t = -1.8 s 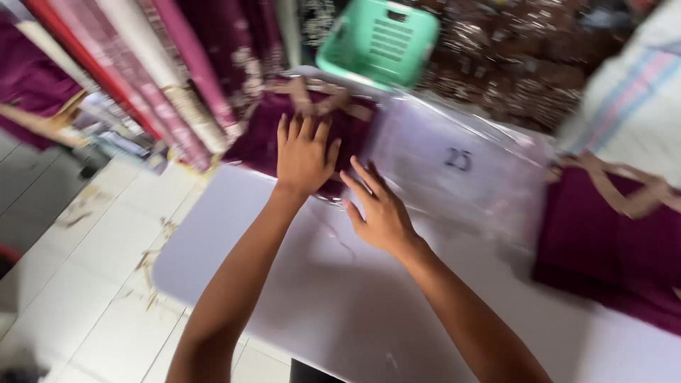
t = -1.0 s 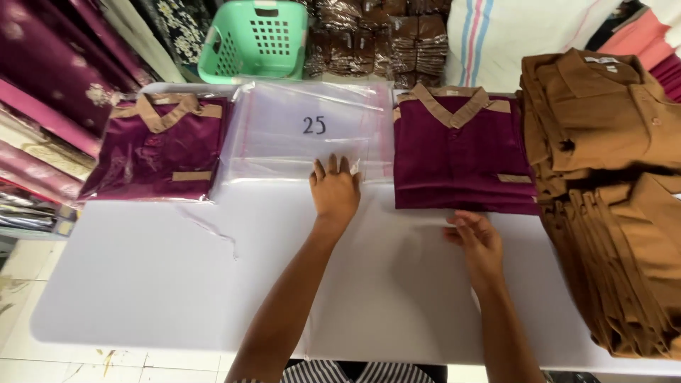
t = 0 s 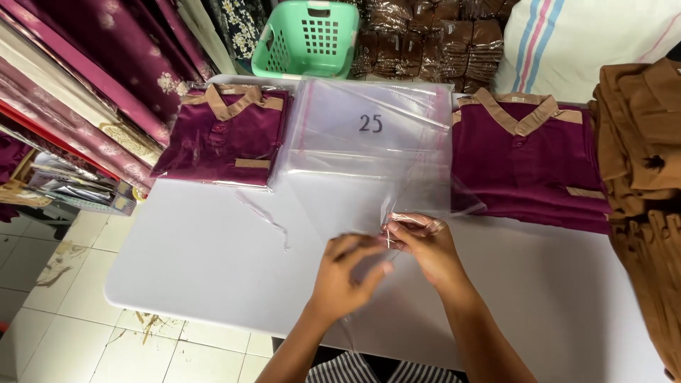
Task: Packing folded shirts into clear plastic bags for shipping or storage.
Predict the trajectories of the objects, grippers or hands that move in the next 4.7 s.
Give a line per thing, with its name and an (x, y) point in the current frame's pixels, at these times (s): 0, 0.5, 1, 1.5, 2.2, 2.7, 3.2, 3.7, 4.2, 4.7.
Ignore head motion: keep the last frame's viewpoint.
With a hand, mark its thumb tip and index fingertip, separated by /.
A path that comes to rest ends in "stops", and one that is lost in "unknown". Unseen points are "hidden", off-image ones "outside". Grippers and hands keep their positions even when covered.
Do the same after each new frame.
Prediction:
clear plastic bag: (396, 186) (382, 204) (375, 200) (349, 215) (334, 216) (329, 226) (324, 232) (355, 226) (355, 220) (343, 206)
left hand: (390, 264)/(386, 249) (342, 219)/(339, 215) (379, 242)/(391, 224) (354, 202)/(303, 173) (315, 181)/(274, 161) (344, 167)/(264, 147) (359, 186)/(270, 138) (355, 212)/(348, 211) (368, 278)/(277, 185) (344, 293)/(268, 219)
right hand: (391, 226)/(390, 217) (411, 230)/(413, 227) (402, 231)/(395, 224) (370, 278)/(412, 237) (374, 280)/(386, 257) (380, 301)/(373, 299) (415, 309)/(412, 249) (406, 151)/(404, 151) (415, 142)/(416, 139) (411, 114)/(415, 113)

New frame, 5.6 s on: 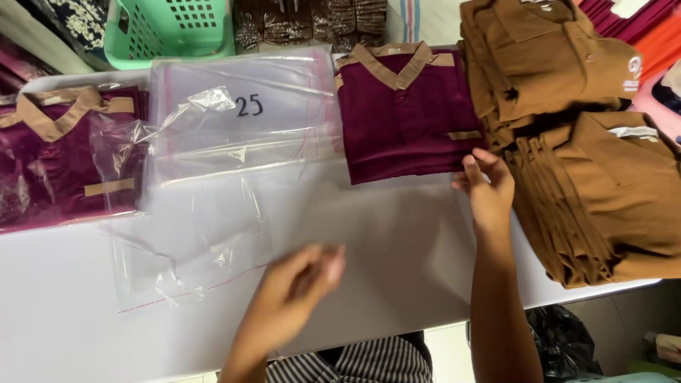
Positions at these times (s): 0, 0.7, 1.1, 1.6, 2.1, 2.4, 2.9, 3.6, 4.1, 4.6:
folded maroon shirt with tan collar: (406, 112) (410, 108) (409, 106) (405, 107) (408, 106) (411, 100) (410, 117) (321, 230) (248, 274) (272, 281)
left hand: (332, 265)/(346, 261) (373, 126)/(353, 137) (367, 126)/(341, 124) (363, 115)/(345, 108) (373, 100)/(353, 91) (375, 95)/(357, 75) (369, 111)/(355, 89) (285, 221)/(280, 183) (245, 252)/(251, 214) (233, 272)/(267, 230)
right hand: (470, 156)/(473, 152) (472, 111)/(492, 116) (452, 118)/(474, 118) (438, 117)/(463, 103) (437, 99)/(457, 92) (442, 93)/(466, 81) (456, 107)/(469, 76) (356, 219)/(351, 183) (275, 275)/(249, 214) (280, 284)/(267, 221)

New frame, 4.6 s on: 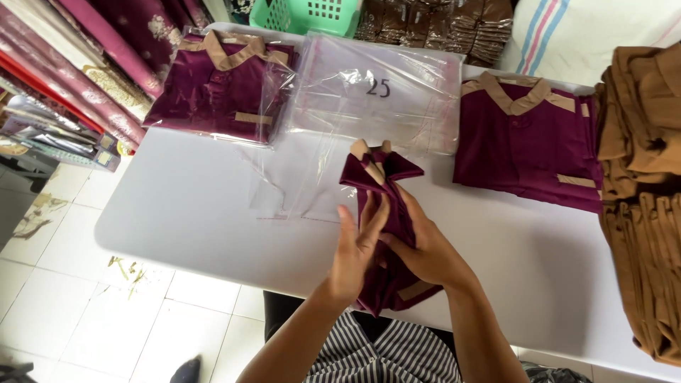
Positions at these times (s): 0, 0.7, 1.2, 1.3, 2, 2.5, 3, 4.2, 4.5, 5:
clear plastic bag: (314, 147) (314, 147) (314, 147) (314, 147) (338, 131) (334, 129) (343, 134) (392, 150) (406, 157) (388, 170)
folded maroon shirt with tan collar: (388, 226) (403, 228) (418, 238) (428, 237) (399, 235) (405, 232) (411, 216) (381, 211) (410, 191) (380, 190)
left hand: (353, 209)/(379, 189) (395, 203)/(388, 193) (331, 238)/(316, 192) (296, 234)/(285, 187) (328, 159)/(332, 153) (346, 163)/(341, 157) (352, 171)/(356, 167) (399, 203)/(413, 194) (394, 229)/(407, 225) (411, 241)/(421, 244)
right hand: (383, 236)/(391, 178) (389, 256)/(414, 192) (450, 269)/(425, 235) (461, 263)/(435, 231) (443, 263)/(407, 243) (449, 260)/(418, 244) (441, 241)/(411, 206) (400, 235)/(390, 220) (411, 216)/(415, 179) (389, 204)/(385, 165)

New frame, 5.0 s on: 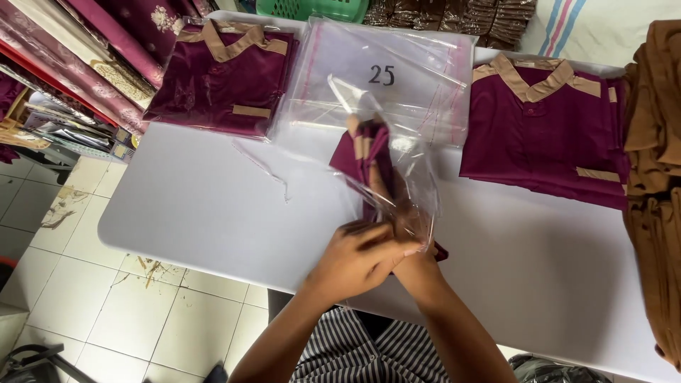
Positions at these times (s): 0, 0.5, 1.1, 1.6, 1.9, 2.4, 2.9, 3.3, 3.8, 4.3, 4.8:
clear plastic bag: (388, 165) (405, 171) (408, 175) (403, 190) (407, 186) (391, 188) (393, 193) (390, 193) (384, 192) (377, 189) (375, 190)
folded maroon shirt with tan collar: (378, 186) (383, 175) (394, 172) (395, 180) (393, 170) (390, 183) (390, 183) (398, 188) (385, 191) (379, 189) (375, 190)
left hand: (404, 244)/(416, 247) (379, 262)/(399, 259) (384, 275)/(352, 220) (314, 253)/(328, 215) (342, 219)/(353, 200) (340, 209)/(343, 198) (328, 196)/(330, 201) (324, 147)/(309, 156) (293, 124)/(300, 128) (289, 124)/(298, 123) (297, 116)/(311, 127)
right hand: (387, 201)/(383, 160) (395, 195)/(380, 144) (412, 190)/(396, 141) (410, 188)/(395, 146) (409, 191)/(397, 144) (408, 196)/(402, 151) (374, 208)/(402, 152) (381, 207)/(386, 179) (350, 201)/(341, 170) (315, 180)/(312, 144) (317, 174)/(324, 132)

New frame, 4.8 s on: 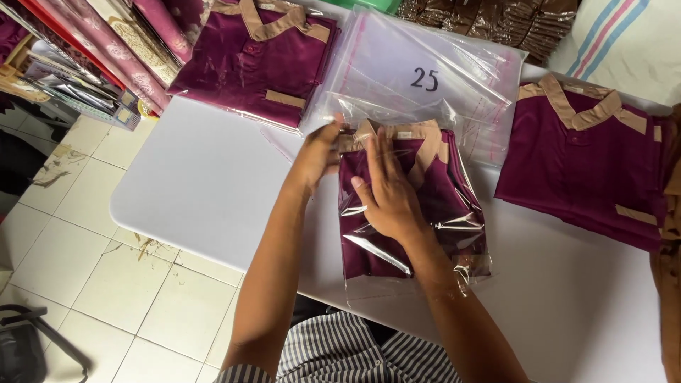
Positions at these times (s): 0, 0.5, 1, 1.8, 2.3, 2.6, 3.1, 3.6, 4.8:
clear plastic bag: (410, 202) (403, 198) (407, 199) (406, 197) (408, 201) (413, 205) (415, 201) (415, 218) (420, 267)
folded maroon shirt with tan collar: (410, 202) (406, 201) (407, 199) (406, 197) (408, 201) (413, 208) (414, 209) (414, 222) (421, 262)
left hand: (340, 114)/(346, 125) (351, 136)/(342, 125) (357, 137)/(349, 122) (349, 128)/(343, 130) (343, 131)/(342, 125) (351, 128)/(350, 118) (358, 120)/(333, 108) (345, 219)/(337, 216) (339, 282)/(337, 266)
right hand: (354, 178)/(367, 135) (397, 187)/(427, 150) (390, 172)/(427, 134) (469, 289)/(454, 277) (469, 141)/(474, 135) (486, 152)/(492, 143) (482, 149)/(491, 151) (479, 266)/(484, 257) (497, 345)/(504, 312)

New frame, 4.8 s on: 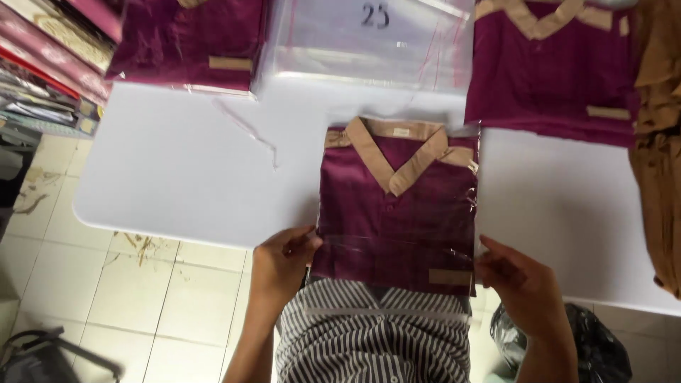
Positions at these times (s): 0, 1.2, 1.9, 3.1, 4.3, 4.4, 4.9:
clear plastic bag: (396, 213) (392, 195) (386, 184) (424, 170) (376, 170) stops
folded maroon shirt with tan collar: (396, 207) (390, 190) (386, 182) (424, 170) (376, 164) stops
left hand: (317, 242)/(314, 228) (327, 146)/(319, 128) (337, 113)/(330, 118) (419, 73)/(445, 51) (324, 149)/(296, 122) (337, 173)/(329, 157) (395, 260)/(405, 246)
right hand: (482, 272)/(484, 240) (457, 144)/(459, 130) (454, 105)/(451, 103) (456, 136)/(435, 129) (428, 199)/(433, 193) (401, 274)/(406, 234) (410, 235)/(415, 229)

